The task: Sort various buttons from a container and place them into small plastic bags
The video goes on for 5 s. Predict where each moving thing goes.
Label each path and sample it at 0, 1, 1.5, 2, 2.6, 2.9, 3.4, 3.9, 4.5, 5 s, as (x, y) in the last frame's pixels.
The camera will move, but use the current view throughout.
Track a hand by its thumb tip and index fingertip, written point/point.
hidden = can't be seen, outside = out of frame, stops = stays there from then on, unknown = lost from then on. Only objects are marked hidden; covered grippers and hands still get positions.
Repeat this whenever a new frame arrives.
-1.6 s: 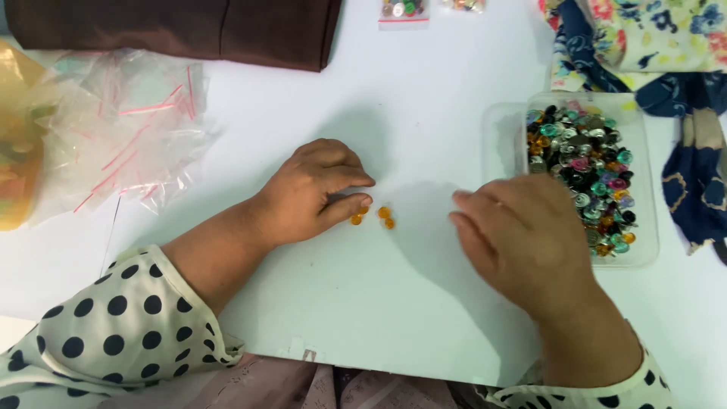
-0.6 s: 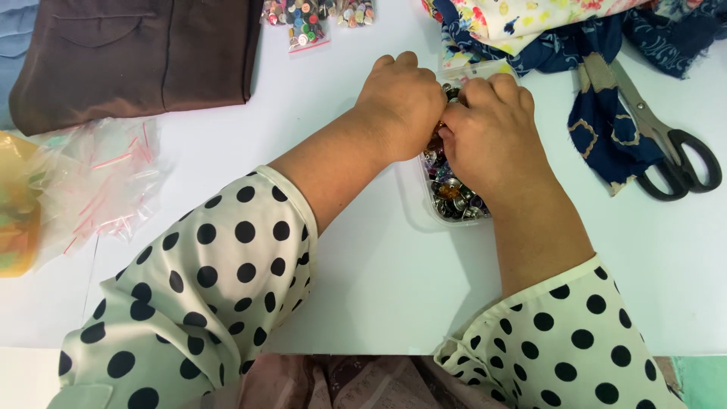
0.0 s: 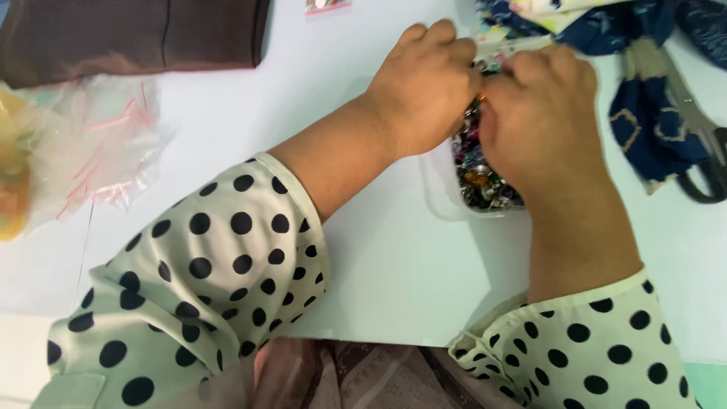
orange button: (482, 99) (337, 185) stops
left hand: (453, 105)/(455, 98) (284, 183)/(287, 177) (313, 155)/(330, 142) (441, 83)/(446, 91) (448, 86)/(453, 83) (446, 87)/(447, 90) (454, 95)/(452, 103) (454, 106)/(444, 118) (459, 113)/(446, 107) (459, 112)/(440, 117)
right hand: (498, 103)/(490, 90) (331, 182)/(322, 174) (508, 85)/(465, 84) (557, 90)/(522, 102) (563, 90)/(524, 84) (549, 98)/(517, 86) (500, 132)/(472, 144) (465, 141)/(468, 120) (472, 140)/(471, 132) (480, 124)/(485, 114)

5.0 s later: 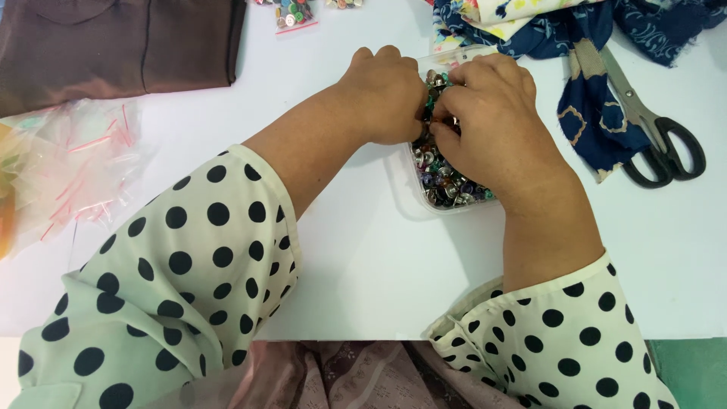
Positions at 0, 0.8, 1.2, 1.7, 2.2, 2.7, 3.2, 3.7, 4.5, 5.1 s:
orange button: hidden (245, 188) (260, 207) stops
orange button: hidden (299, 231) (307, 205) stops
orange button: hidden hidden hidden hidden hidden hidden hidden hidden (239, 181) (261, 196)
orange button: hidden hidden hidden hidden hidden hidden hidden (444, 118) (310, 221) (280, 188)
left hand: (416, 117)/(401, 123) (243, 189)/(241, 184) (257, 218)/(255, 199) (238, 179)/(237, 175) (449, 194)/(436, 190) (425, 147)/(407, 151) (411, 138)/(411, 136) (429, 139)/(416, 128) (238, 182)/(236, 180) (259, 199)/(255, 196)
right hand: (435, 127)/(439, 117) (289, 227)/(291, 223) (296, 206)/(294, 197) (368, 156)/(358, 153) (468, 159)/(483, 167) (438, 188)/(453, 184) (448, 154)/(447, 158) (448, 121)/(451, 115) (310, 224)/(314, 216) (284, 185)/(278, 178)

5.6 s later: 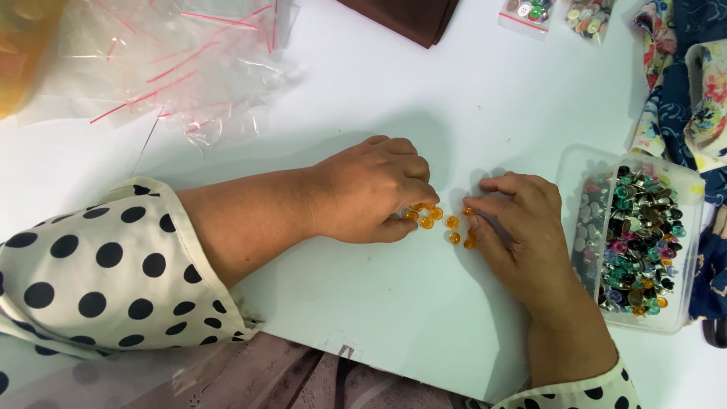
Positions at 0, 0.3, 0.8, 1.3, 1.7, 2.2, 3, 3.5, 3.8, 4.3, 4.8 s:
small clear zip bag with red seal: hidden hidden hidden hidden hidden hidden (203, 117) (319, 183) (521, 123) (504, 161) (513, 187)
left hand: (409, 219)/(422, 202) (407, 238)/(426, 199) (415, 241)/(433, 214) (422, 245)/(437, 218) (432, 243)/(457, 195) (303, 334)/(316, 285) (233, 240)/(231, 167) (314, 197)/(347, 188) (526, 110)/(521, 119) (502, 159)/(490, 156) (503, 177)/(490, 178)
right hand: (477, 211)/(468, 200) (483, 217)/(471, 201) (446, 240)/(461, 211) (447, 243)/(464, 214) (463, 244)/(478, 203) (357, 297)/(360, 286) (232, 131)/(222, 115) (325, 253)/(307, 255) (555, 200)/(569, 180) (531, 212)/(557, 173) (520, 192)/(537, 188)

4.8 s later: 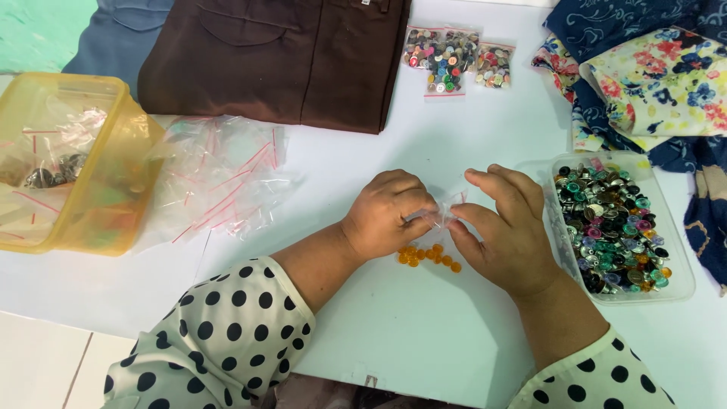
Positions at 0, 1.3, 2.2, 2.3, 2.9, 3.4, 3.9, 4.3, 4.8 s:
small clear zip bag with red seal: (445, 214) (454, 213) (447, 223) (448, 224) (413, 170) (432, 195) (438, 205) (414, 169) (435, 201)
left hand: (440, 209)/(428, 212) (464, 232)/(464, 181) (461, 234)/(470, 187) (461, 232)/(469, 191) (434, 188)/(417, 138) (450, 214)/(441, 158) (457, 227)/(454, 169) (432, 184)/(422, 139) (453, 223)/(450, 164)
right hand: (449, 215)/(456, 209) (451, 222)/(466, 224) (457, 213)/(465, 216) (461, 211)/(468, 213) (464, 285)/(462, 255) (473, 224)/(472, 214) (486, 216)/(480, 219) (437, 261)/(438, 253) (463, 233)/(463, 220)

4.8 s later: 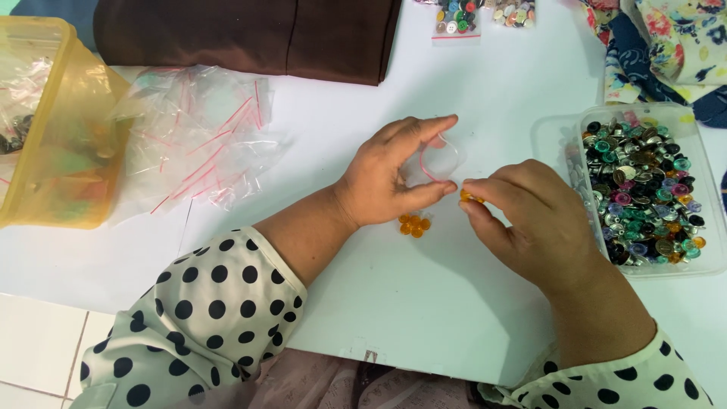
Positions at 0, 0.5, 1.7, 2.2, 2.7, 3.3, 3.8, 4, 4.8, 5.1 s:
small clear zip bag with red seal: (433, 162) (445, 191) (440, 173) (401, 118) (418, 137) (440, 171) (444, 192) (447, 194) (448, 188) (450, 177)
left hand: (453, 187)/(452, 117) (466, 212)/(473, 149) (458, 197)/(459, 133) (422, 130)/(406, 79) (443, 157)/(428, 98) (457, 197)/(459, 133) (462, 218)/(473, 159) (462, 221)/(474, 162) (456, 208)/(471, 156) (457, 199)/(463, 147)
right hand: (465, 199)/(465, 184) (468, 195)/(475, 181) (494, 197)/(486, 200) (456, 210)/(444, 207) (426, 247)/(410, 244) (478, 207)/(462, 206) (481, 194)/(457, 190) (485, 197)/(463, 199) (454, 203)/(462, 201) (475, 189)/(475, 192)

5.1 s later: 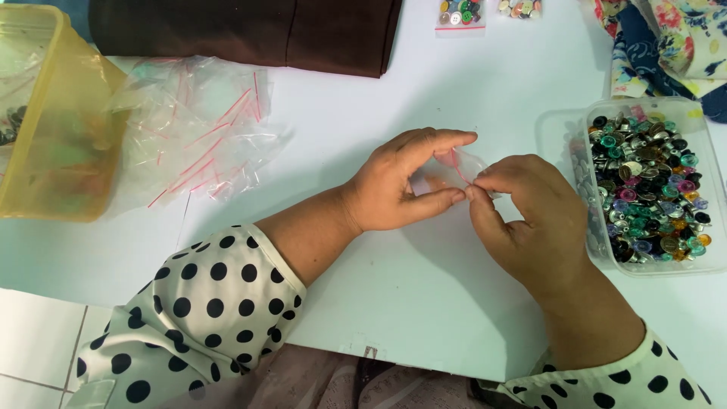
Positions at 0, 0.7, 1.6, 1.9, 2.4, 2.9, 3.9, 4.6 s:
small clear zip bag with red seal: (454, 170) (460, 183) (459, 183) (459, 185) (459, 187) (457, 187) (456, 184) (457, 179)
left hand: (461, 193)/(468, 140) (451, 170)/(458, 165) (453, 172)/(457, 167) (453, 174)/(459, 172) (456, 178)/(462, 176) (460, 183)/(464, 178) (457, 180)/(462, 174) (447, 161)/(461, 160)
right hand: (479, 183)/(480, 186) (474, 185)/(484, 168) (474, 180)/(470, 179) (471, 182)/(468, 182) (468, 180)/(465, 179) (462, 184)/(460, 183) (464, 182)/(461, 179) (478, 168)/(477, 164)

